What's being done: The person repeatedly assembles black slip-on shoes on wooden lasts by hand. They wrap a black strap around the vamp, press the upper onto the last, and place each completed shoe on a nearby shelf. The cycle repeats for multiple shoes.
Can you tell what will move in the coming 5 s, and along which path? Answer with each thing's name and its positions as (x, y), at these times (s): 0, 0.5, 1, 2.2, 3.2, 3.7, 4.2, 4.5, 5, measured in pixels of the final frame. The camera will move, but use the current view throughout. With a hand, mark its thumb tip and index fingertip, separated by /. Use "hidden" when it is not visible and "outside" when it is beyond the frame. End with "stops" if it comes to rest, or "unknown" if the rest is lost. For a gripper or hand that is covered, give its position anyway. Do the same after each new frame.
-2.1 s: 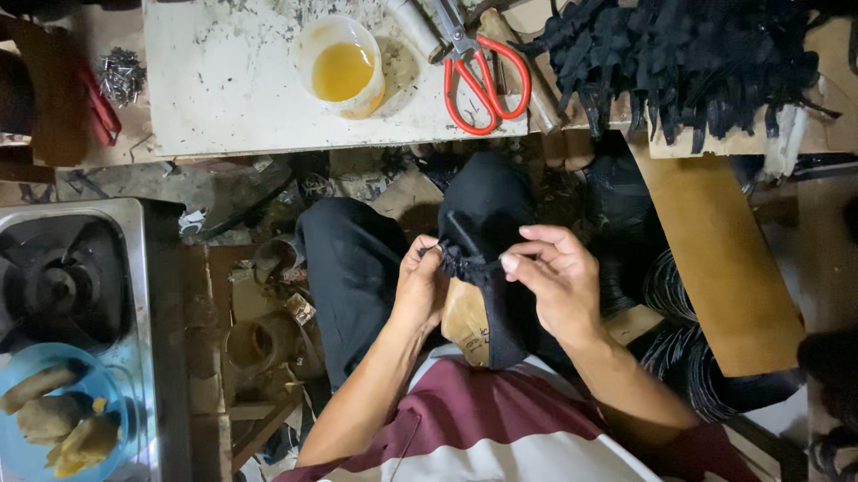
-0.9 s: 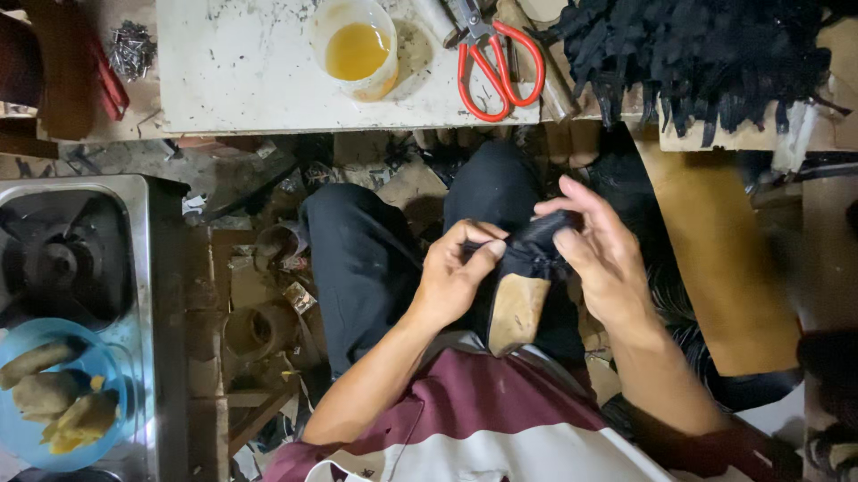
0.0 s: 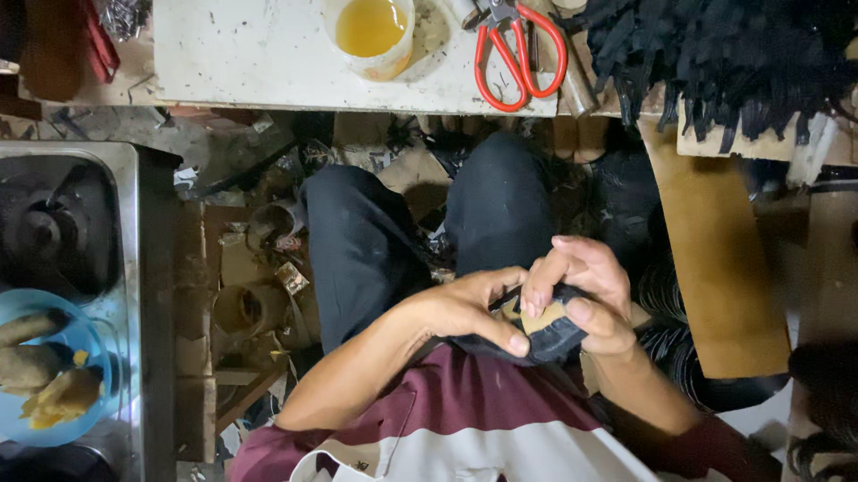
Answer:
black shoe on wooden last: (539, 325) (507, 313) (393, 254) (406, 240) (406, 225) (406, 209) (406, 214) (403, 223) (410, 192)
black ruffled strap: (516, 316) (515, 318) (385, 207) (387, 186) (371, 265) (372, 263) (373, 260) (373, 259) (373, 167)
left hand: (523, 346)/(542, 305) (474, 299)/(526, 264) (359, 245)/(396, 220) (380, 231)/(380, 189) (312, 222)/(393, 184) (360, 217)/(387, 171) (353, 216)/(388, 176) (320, 215)/(390, 188) (363, 242)/(377, 189)
right hand: (578, 307)/(561, 235) (568, 264)/(542, 199) (352, 65)/(364, 5) (414, 211)/(385, 196) (480, 212)/(460, 144) (400, 275)/(387, 233) (402, 267)/(384, 237) (441, 264)/(419, 214) (430, 268)/(466, 178)

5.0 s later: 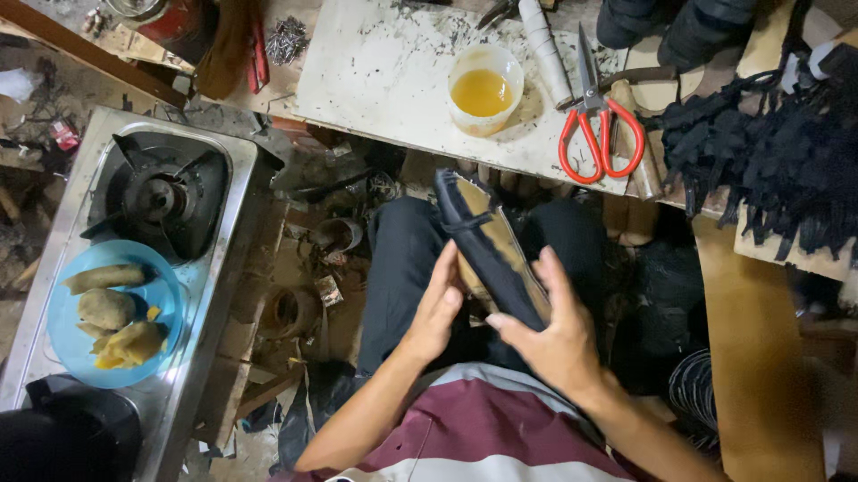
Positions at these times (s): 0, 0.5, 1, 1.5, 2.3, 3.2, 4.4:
black shoe on wooden last: (492, 252) (476, 265) (493, 275) (480, 261) (480, 260) (479, 264) (492, 268)
black ruffled strap: (465, 224) (481, 225) (531, 272) (527, 264) (529, 262) (527, 269) (530, 253)
tan sole strip: hidden hidden hidden hidden (229, 11) (357, 105) (491, 274)
left hand: (444, 286)/(458, 241) (452, 246)/(473, 234) (506, 258)/(507, 247) (252, 77)/(235, 57) (232, 42)/(215, 31) (321, 145)/(311, 142) (415, 252)/(434, 240)
right hand: (496, 323)/(546, 252) (461, 352)/(472, 303) (535, 305)/(540, 279) (554, 292)/(559, 271) (549, 294)/(555, 269) (549, 288)/(558, 256) (551, 281)/(564, 254)

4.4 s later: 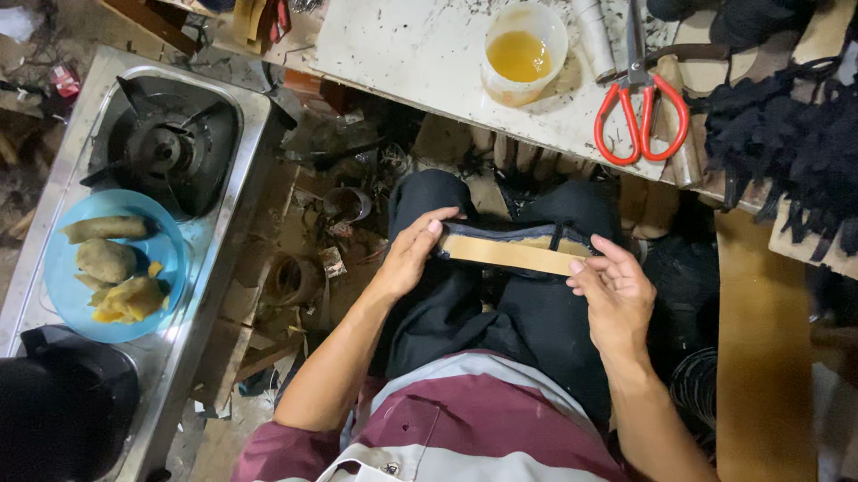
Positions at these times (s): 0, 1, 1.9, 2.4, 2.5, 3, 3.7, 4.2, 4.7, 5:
black shoe on wooden last: (515, 248) (517, 251) (532, 274) (509, 290) (481, 284) (418, 271) (457, 256) (467, 257) (482, 270) (485, 268)
black ruffled strap: (556, 234) (555, 234) (537, 249) (506, 255) (475, 235) (396, 219) (451, 199) (462, 197) (482, 218) (485, 211)
tan sole strip: (512, 254) (514, 253) (527, 289) (509, 295) (480, 284) (416, 274) (463, 259) (472, 260) (492, 273) (493, 270)
left hand: (435, 224)/(455, 214) (477, 251)/(457, 221) (534, 303)/(533, 252) (518, 306)/(513, 254) (490, 278)/(493, 241) (383, 252)/(404, 224) (432, 234)/(453, 204) (441, 229)/(470, 203) (463, 257)/(479, 212) (470, 249)/(484, 215)
right hand: (575, 266)/(591, 239) (566, 259)/(582, 232) (532, 283)/(642, 216) (545, 253)/(582, 201) (543, 237)/(572, 181) (477, 109)/(503, 55) (483, 272)/(462, 241) (503, 263)/(494, 229) (513, 250)/(525, 206) (503, 261)/(507, 226)

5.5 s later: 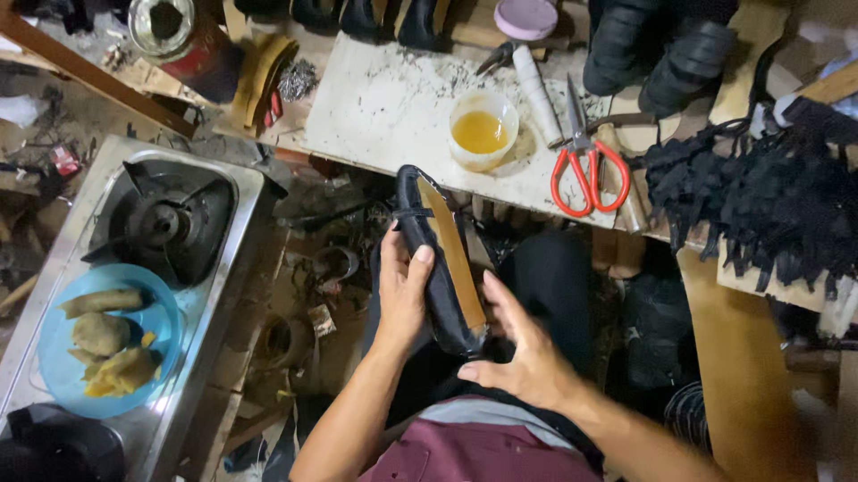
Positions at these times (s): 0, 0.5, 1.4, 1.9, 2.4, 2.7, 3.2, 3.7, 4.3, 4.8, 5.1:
black shoe on wooden last: (441, 261) (493, 131) outside outside outside hidden hidden hidden hidden hidden hidden
black ruffled strap: (412, 213) (474, 45) hidden hidden hidden hidden hidden hidden hidden hidden hidden
black shoe on wooden last: hidden hidden outside outside (605, 96) (554, 155) (481, 345) (497, 327) (553, 346) (562, 347) (560, 350)
black ruffled strap: hidden hidden hidden hidden hidden hidden hidden hidden (717, 148) (723, 132) (646, 224)
left hand: (427, 250)/(410, 217) (407, 247)/(395, 210) (432, 271)/(427, 245) (430, 275)/(427, 253) (430, 281)/(430, 262) (468, 297)/(450, 239) (453, 326)/(495, 312) (479, 334)/(477, 288) (565, 387)/(532, 313) (579, 408)/(542, 315) (579, 410)/(543, 317)
right hand: (466, 372)/(491, 274) (528, 238)/(567, 155) outside unknown

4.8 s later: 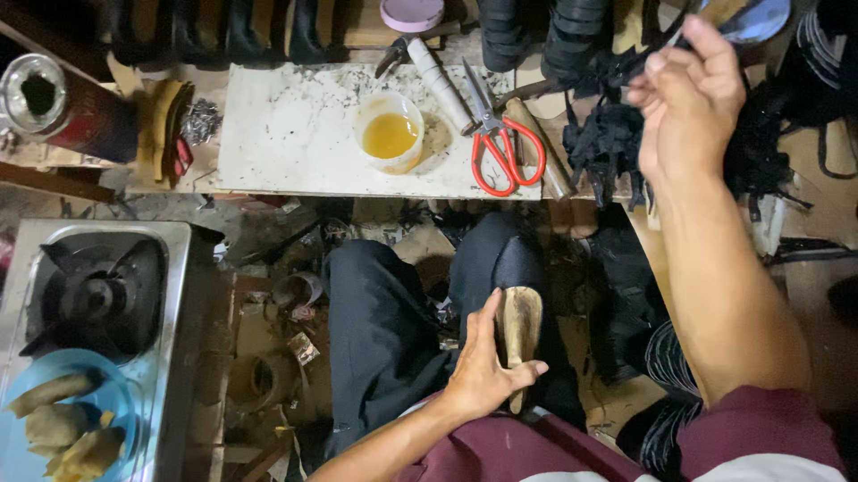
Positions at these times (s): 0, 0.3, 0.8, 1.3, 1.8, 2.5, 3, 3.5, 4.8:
black shoe on wooden last: (517, 315) (517, 318) (515, 322) (515, 322) (515, 322) (515, 322) (515, 322) (504, 337) (533, 371)
black ruffled strap: (610, 74) (558, 179) (507, 273) (512, 279) (512, 280) (510, 276) (513, 276) (503, 302) (535, 353)
left hand: (541, 369)/(490, 289) (540, 371)/(492, 291) (465, 281)/(475, 269) (471, 276)/(482, 283) (480, 273)/(483, 290) (478, 271)/(480, 287) (479, 275)/(482, 287) (465, 293)/(469, 294) (515, 332)/(513, 333)
right hand: (653, 63)/(685, 20) (611, 164)/(616, 124) (557, 264)/(553, 225) (561, 278)/(578, 239) (564, 284)/(577, 259) (561, 281)/(571, 261) (560, 285)/(568, 268) (557, 301)/(564, 281) (547, 341)/(560, 291)

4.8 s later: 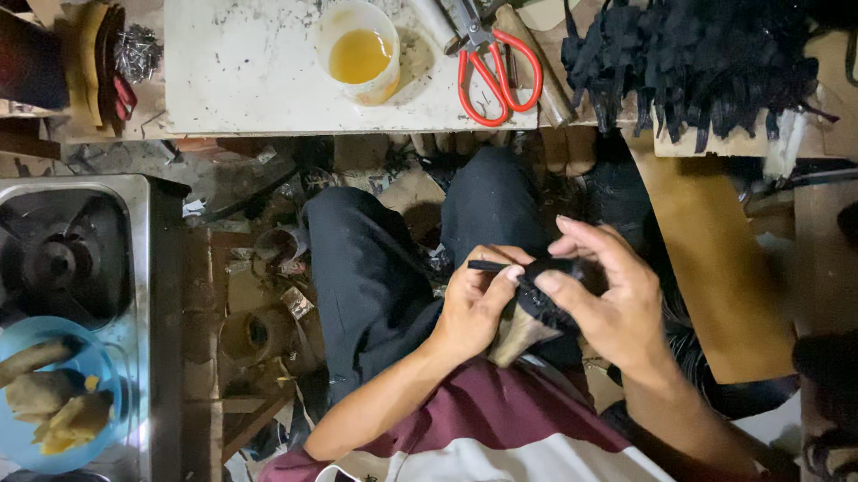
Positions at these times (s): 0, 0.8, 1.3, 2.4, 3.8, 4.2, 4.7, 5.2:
black shoe on wooden last: (534, 311) (538, 316) (508, 324) (381, 217) (386, 221) (370, 221) (397, 206) (393, 209)
black ruffled strap: (536, 292) (528, 315) (510, 327) (424, 208) (445, 214) (446, 203) (446, 191) hidden
tan sole strip: hidden hidden hidden hidden (109, 74) (380, 229) (421, 225) (392, 214)
left hand: (515, 272)/(512, 273) (529, 334)/(532, 279) (500, 308)/(524, 275) (361, 217)/(352, 175) (107, 106)/(78, 93) (329, 240)/(312, 226) (328, 214)/(341, 192) (318, 214)/(339, 191)
right hand: (550, 279)/(564, 225) (584, 294)/(569, 251) (562, 310)/(542, 272) (440, 158)/(432, 125) (468, 211)/(461, 183) (436, 213)/(435, 174) (473, 213)/(475, 172) (445, 203)/(444, 165)

